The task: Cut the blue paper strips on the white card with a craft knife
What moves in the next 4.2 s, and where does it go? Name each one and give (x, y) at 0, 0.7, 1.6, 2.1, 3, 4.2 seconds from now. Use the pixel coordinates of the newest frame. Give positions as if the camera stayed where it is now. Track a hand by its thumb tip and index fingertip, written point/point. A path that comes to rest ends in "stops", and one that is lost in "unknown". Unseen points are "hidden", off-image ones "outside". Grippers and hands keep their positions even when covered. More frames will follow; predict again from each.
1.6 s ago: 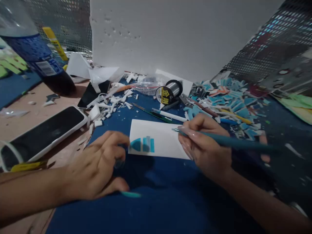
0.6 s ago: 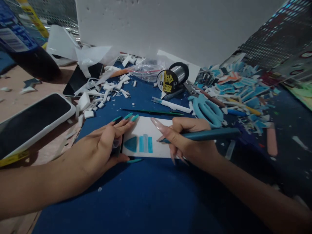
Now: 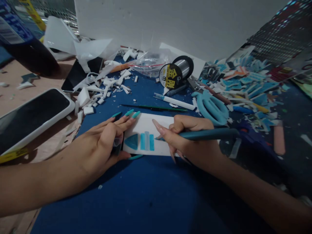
left hand: (131, 148)/(136, 125) (133, 148)/(131, 134) (131, 151)/(130, 131) (133, 150)/(133, 129) (132, 149)/(135, 125) (132, 148)/(132, 129)

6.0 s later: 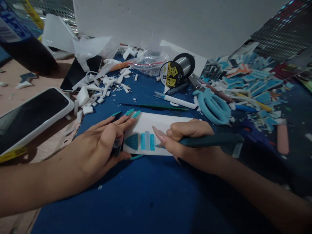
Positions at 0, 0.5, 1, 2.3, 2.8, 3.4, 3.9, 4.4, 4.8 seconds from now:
teal pen-shaped craft tool: (202, 141) (202, 133) (200, 135) (207, 134) (208, 137) (209, 140) (201, 141) (203, 140) (208, 140)
left hand: (129, 148)/(132, 136) (131, 147)/(136, 132) (135, 152)/(131, 134) (131, 151)/(131, 132) (133, 152)/(129, 139) (131, 148)/(129, 138) (131, 148)/(131, 137) (132, 149)/(133, 134) (132, 150)/(133, 128)
right hand: (158, 134)/(191, 147) (158, 127)/(184, 143) (156, 128)/(187, 142) (165, 124)/(193, 143) (165, 131)/(198, 147) (164, 133)/(198, 146) (156, 140)/(187, 150) (161, 135)/(196, 143) (166, 133)/(203, 143)

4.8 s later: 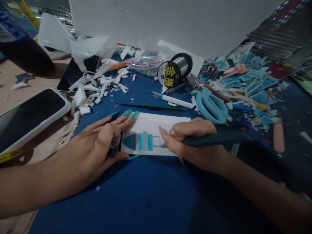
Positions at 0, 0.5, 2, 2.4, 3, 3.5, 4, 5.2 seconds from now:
teal pen-shaped craft tool: (205, 140) (198, 139) (199, 139) (201, 138) (199, 136) (201, 137) stops
left hand: (129, 150)/(130, 128) (129, 149)/(128, 133) (129, 150)/(126, 139) (129, 152)/(132, 131) (127, 147)/(137, 124) (128, 150)/(132, 123) (127, 149)/(134, 123) (131, 148)/(131, 125)
right hand: (163, 132)/(199, 142) (155, 137)/(186, 149) (158, 132)/(191, 143) (157, 132)/(190, 143) (158, 128)/(186, 141) (161, 129)/(192, 141) stops

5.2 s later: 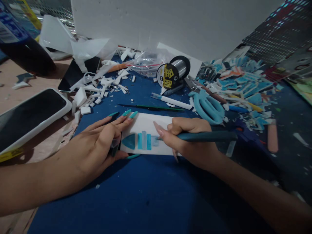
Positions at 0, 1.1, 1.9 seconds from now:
teal pen-shaped craft tool: (199, 136) (230, 135) (166, 175)
small translucent pen cap: (114, 143) (112, 144) (120, 169)
left hand: (131, 147)/(131, 125) (107, 141)/(120, 140) (110, 159)/(125, 158)
right hand: (159, 129)/(190, 141) (210, 101)/(194, 124) (167, 161)/(185, 190)

